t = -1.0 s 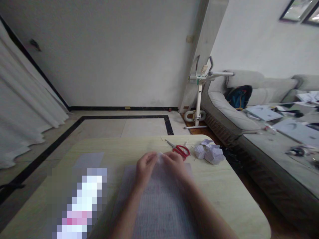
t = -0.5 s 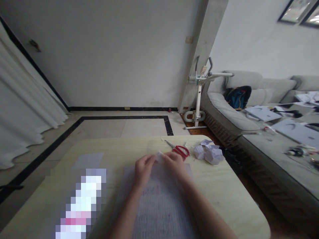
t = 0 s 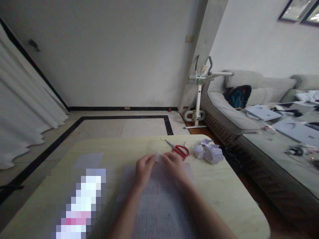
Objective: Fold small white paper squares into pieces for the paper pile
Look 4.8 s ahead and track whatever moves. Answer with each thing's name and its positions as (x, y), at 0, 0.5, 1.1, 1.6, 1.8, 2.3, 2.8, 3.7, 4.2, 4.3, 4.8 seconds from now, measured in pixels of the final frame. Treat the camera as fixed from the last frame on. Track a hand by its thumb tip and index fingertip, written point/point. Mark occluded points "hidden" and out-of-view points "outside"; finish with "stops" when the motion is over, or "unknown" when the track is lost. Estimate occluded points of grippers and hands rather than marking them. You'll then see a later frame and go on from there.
right hand: (162, 155)/(161, 160) (160, 157)/(159, 159) (163, 154)/(163, 158) (163, 155)/(164, 159) (162, 155)/(163, 158) (162, 154)/(161, 157) (161, 155)/(161, 158) (161, 155)/(159, 156) (162, 155)/(160, 156) (162, 155)/(160, 157) (163, 154)/(162, 154)

